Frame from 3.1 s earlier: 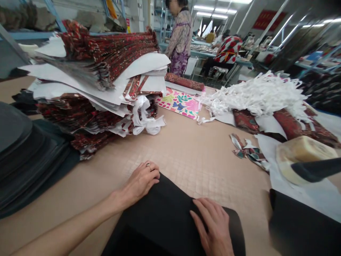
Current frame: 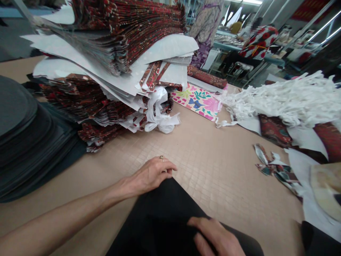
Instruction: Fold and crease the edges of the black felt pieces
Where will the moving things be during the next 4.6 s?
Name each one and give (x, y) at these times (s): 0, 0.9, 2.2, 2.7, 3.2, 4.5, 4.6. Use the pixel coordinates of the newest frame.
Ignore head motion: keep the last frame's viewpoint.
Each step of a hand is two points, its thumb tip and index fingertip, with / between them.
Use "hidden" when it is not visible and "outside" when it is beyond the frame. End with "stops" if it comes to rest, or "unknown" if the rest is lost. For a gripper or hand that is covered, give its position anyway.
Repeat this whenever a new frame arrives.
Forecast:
black felt piece with notched edge: (168, 224) (157, 214) (157, 208) (166, 219) outside outside outside
left hand: (169, 174)/(177, 171) (152, 182)/(162, 180) (151, 183)/(164, 178) (151, 182)/(164, 177) outside outside outside
right hand: (190, 230)/(184, 228) (171, 189)/(174, 189) (175, 193)/(167, 184) (202, 220)/(197, 207) outside outside outside

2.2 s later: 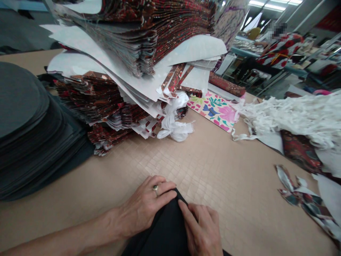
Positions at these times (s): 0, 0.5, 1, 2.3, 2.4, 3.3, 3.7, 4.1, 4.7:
black felt piece with notched edge: (168, 233) (178, 249) outside outside outside outside outside outside outside
left hand: (162, 200)/(178, 197) (162, 199)/(177, 196) outside outside outside unknown
right hand: (188, 215)/(179, 202) (218, 255)/(213, 237) outside unknown

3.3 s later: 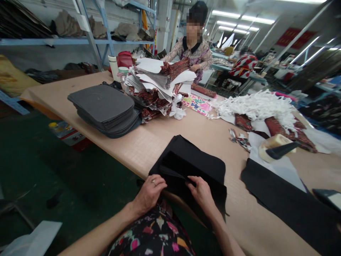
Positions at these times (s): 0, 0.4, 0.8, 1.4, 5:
black felt piece with notched edge: (191, 173) (190, 175) (192, 176) (191, 174) (194, 147)
left hand: (160, 187)/(167, 185) (165, 185)/(169, 185) (167, 178)/(167, 181) (158, 199)/(169, 192) (180, 138)/(181, 144)
right hand: (190, 183)/(188, 178) (188, 188)/(184, 182) (181, 190)/(182, 180) (187, 182)/(187, 175) (209, 160)/(204, 150)

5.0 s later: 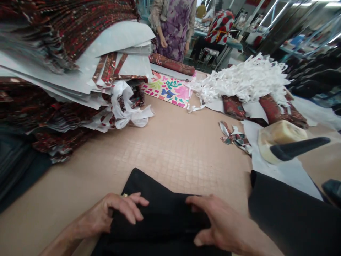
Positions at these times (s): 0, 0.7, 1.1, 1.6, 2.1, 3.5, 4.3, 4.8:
black felt piece with notched edge: (165, 220) (168, 227) (168, 240) outside outside (161, 216) (167, 214) (173, 216)
left hand: (120, 229)/(132, 227) (129, 202)/(123, 176) (125, 214)/(114, 183) (125, 218)/(114, 187) (138, 226)/(125, 189) (156, 191)/(159, 169) (160, 190)/(169, 181) (162, 197)/(173, 185)
right hand: (203, 245)/(188, 206) (222, 228)/(212, 226) (219, 250)/(222, 231) outside outside (174, 191)/(169, 185) (188, 200)/(181, 192) (194, 205)/(184, 194)

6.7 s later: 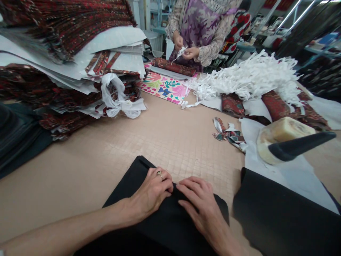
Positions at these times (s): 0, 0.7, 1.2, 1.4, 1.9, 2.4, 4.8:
black felt piece with notched edge: (163, 220) (163, 216) (163, 219) (164, 220) (175, 222) (177, 221) (144, 216)
left hand: (168, 192)/(170, 193) (167, 190)/(170, 196) (169, 192)/(178, 192) (171, 194)/(181, 192) (172, 198)/(184, 193) (174, 205)/(195, 199) (129, 187)/(137, 180)
right hand: (183, 200)/(178, 189) (196, 215)/(197, 195) (199, 199)/(189, 197) (202, 204)/(189, 196) (227, 216)/(211, 201) (233, 215)/(219, 200) (168, 214)/(165, 198)

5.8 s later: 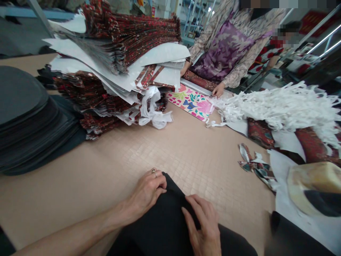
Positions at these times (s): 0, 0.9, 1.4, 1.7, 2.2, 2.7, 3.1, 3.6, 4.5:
black felt piece with notched edge: (168, 224) (163, 223) (159, 214) (160, 212) (159, 215) (165, 219) (169, 225) (176, 228) (186, 248)
left hand: (164, 187)/(163, 191) (164, 194)/(168, 189) (165, 179)/(170, 169) (166, 179)/(170, 168) (166, 176)/(170, 169) (166, 178)/(172, 175) (173, 183)/(177, 187) (172, 198)/(179, 197) (175, 215)/(194, 209)
right hand: (186, 209)/(185, 198) (178, 213)/(181, 201) (173, 187)/(174, 186) (175, 190)/(172, 182) (176, 192)/(169, 182) (192, 212)/(187, 203) (195, 218)/(189, 204) (199, 221)/(189, 205) (212, 237)/(203, 225)

